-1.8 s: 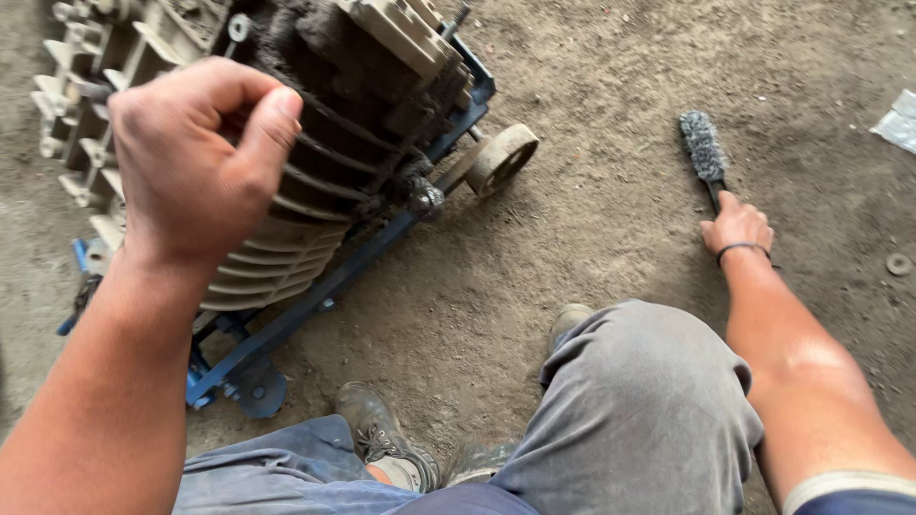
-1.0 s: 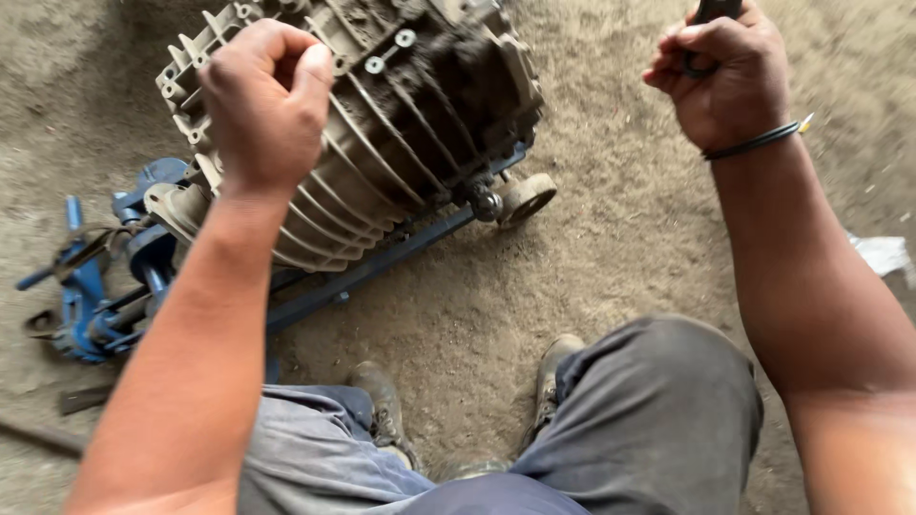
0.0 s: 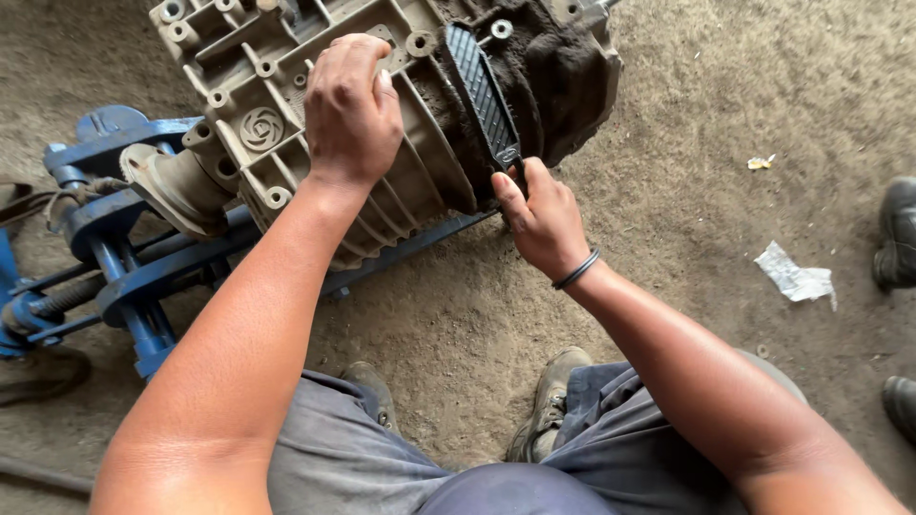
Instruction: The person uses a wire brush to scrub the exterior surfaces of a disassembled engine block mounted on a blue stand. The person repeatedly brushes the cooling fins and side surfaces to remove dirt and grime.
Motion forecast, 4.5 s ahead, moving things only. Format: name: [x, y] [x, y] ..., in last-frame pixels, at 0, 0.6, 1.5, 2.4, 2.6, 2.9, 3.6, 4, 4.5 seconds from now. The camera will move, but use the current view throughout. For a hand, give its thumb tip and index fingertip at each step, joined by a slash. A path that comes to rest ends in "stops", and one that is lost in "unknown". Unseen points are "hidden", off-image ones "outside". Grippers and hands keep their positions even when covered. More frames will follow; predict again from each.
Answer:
black-handled wire brush: [490, 114] [517, 194] [500, 148] [511, 166] [484, 104] [510, 155] [494, 74] [545, 193] [512, 95]
left hand: [373, 68]/[382, 53] [365, 41]/[377, 34] [375, 57]/[379, 70] [363, 53]/[373, 66] [367, 54]/[373, 63] [367, 56]/[372, 64] [363, 55]/[369, 64] [365, 55]/[370, 61] [357, 56]/[372, 69]
right hand: [497, 175]/[515, 182] [521, 243]/[539, 242] [504, 199]/[518, 188] [519, 213]/[529, 197] [496, 162]/[513, 159] [514, 213]/[524, 213] [504, 95]/[527, 145] [560, 227]/[559, 248] [532, 146]/[552, 175]

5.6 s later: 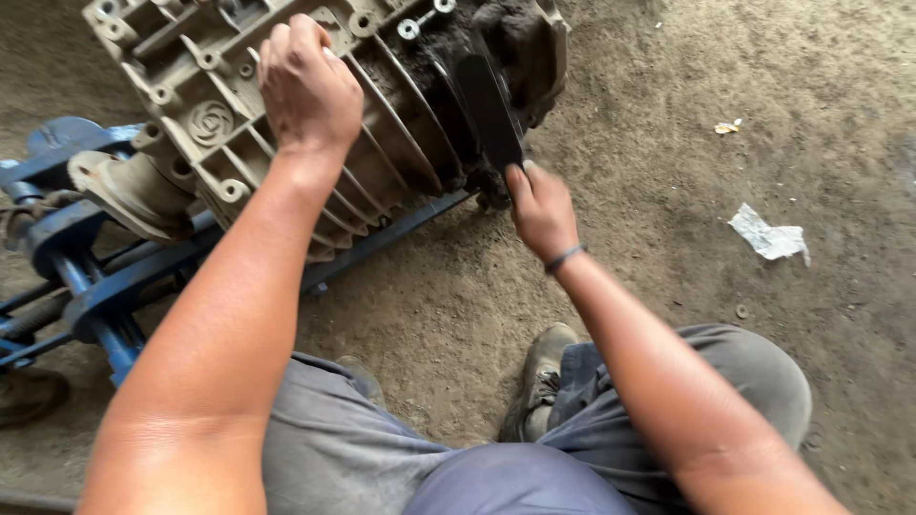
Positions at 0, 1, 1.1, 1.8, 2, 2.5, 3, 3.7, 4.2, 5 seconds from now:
black-handled wire brush: [495, 122] [516, 180] [514, 160] [519, 185] [519, 168] [490, 119] [497, 142] [531, 184] [474, 89] [492, 59]
right hand: [511, 167]/[518, 186] [532, 208]/[530, 234] [535, 203]/[536, 230] [542, 203]/[545, 236] [549, 197]/[550, 232] [511, 138]/[513, 178] [525, 168]/[527, 203] [558, 204]/[562, 236] [487, 100]/[496, 149] [513, 83]/[528, 133]

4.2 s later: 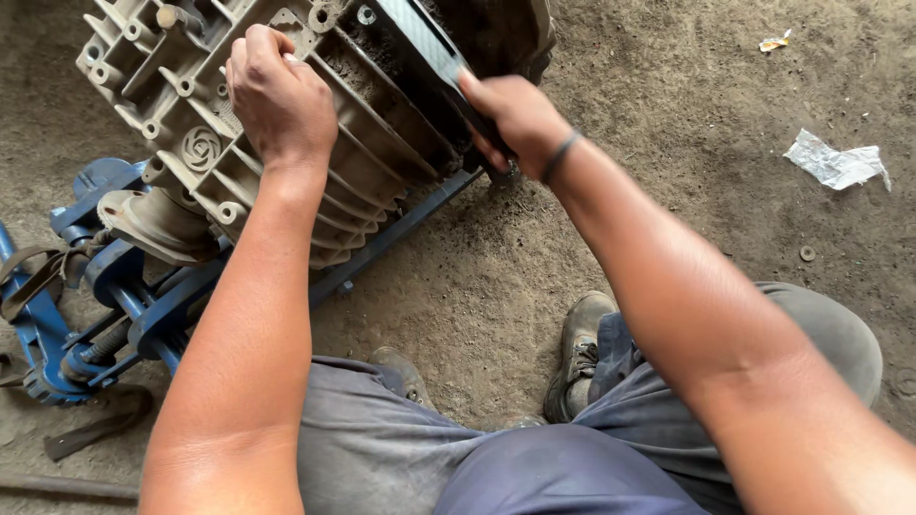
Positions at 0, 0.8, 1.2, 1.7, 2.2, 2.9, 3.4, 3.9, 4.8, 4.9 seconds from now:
black-handled wire brush: [444, 64] [461, 26] [536, 130] [486, 38] [526, 99] [493, 72] [471, 15] [531, 127] [534, 105] [514, 87]
right hand: [460, 74]/[479, 126] [487, 49]/[514, 102] [556, 166]/[577, 196] [499, 64]/[508, 111] [550, 149]/[553, 183] [519, 128]/[524, 164] [488, 34]/[504, 88] [549, 169]/[565, 196] [553, 153]/[567, 174] [537, 135]/[556, 155]

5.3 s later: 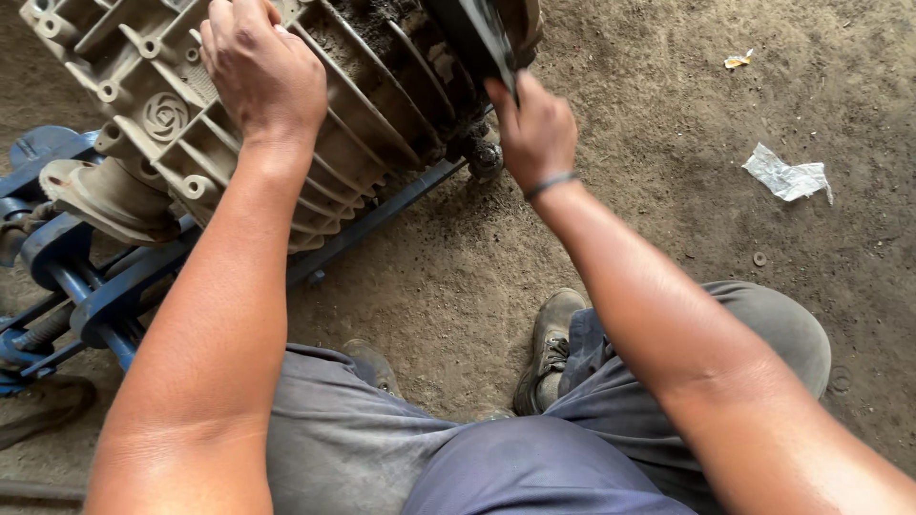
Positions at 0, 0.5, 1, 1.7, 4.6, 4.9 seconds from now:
black-handled wire brush: [484, 40] [487, 56] [501, 88] [486, 62] [473, 35] [507, 106]
left hand: [256, 32]/[274, 30] [268, 31]/[280, 32] [267, 17]/[269, 18] stops
right hand: [495, 81]/[506, 106] [510, 103]/[525, 133] [522, 134]/[530, 156] [510, 103]/[517, 122] [483, 61]/[502, 90] [512, 137]/[521, 150]

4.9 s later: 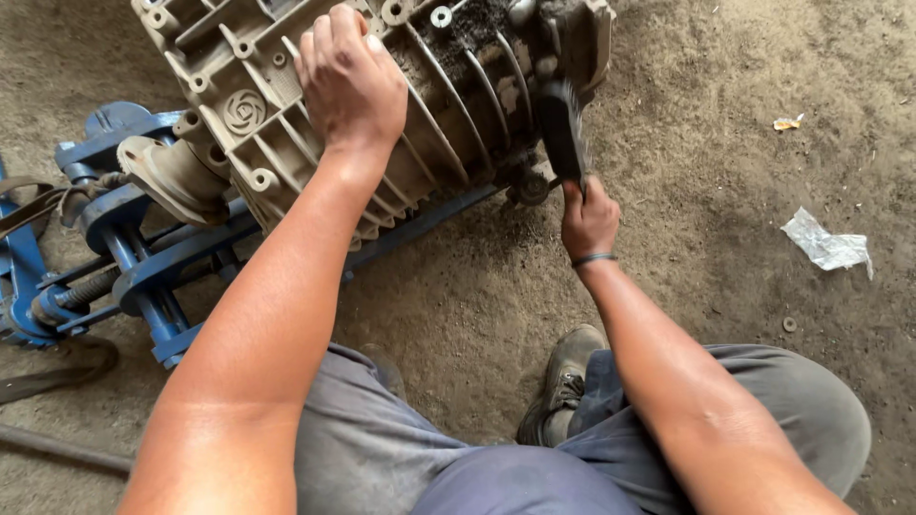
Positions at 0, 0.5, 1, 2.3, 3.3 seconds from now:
black-handled wire brush: [564, 140] [548, 86] [527, 33] [557, 111] [540, 56]
right hand: [565, 171]/[570, 184] [562, 137]/[564, 158] [542, 87]/[560, 123] [571, 162]/[571, 186] [563, 111]/[570, 147]

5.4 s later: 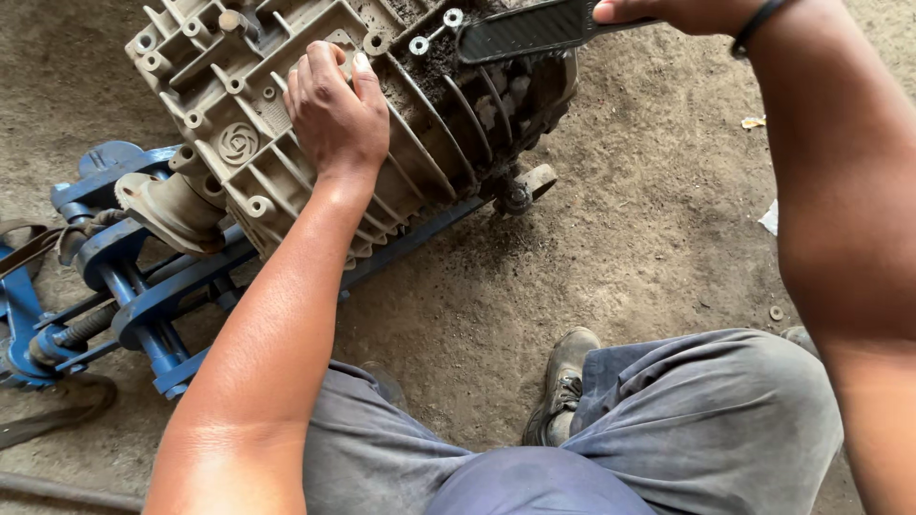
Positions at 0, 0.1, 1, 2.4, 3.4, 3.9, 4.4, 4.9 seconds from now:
black-handled wire brush: hidden [566, 33] [536, 47] [591, 35] [540, 7] [543, 36] [545, 46] [554, 72]

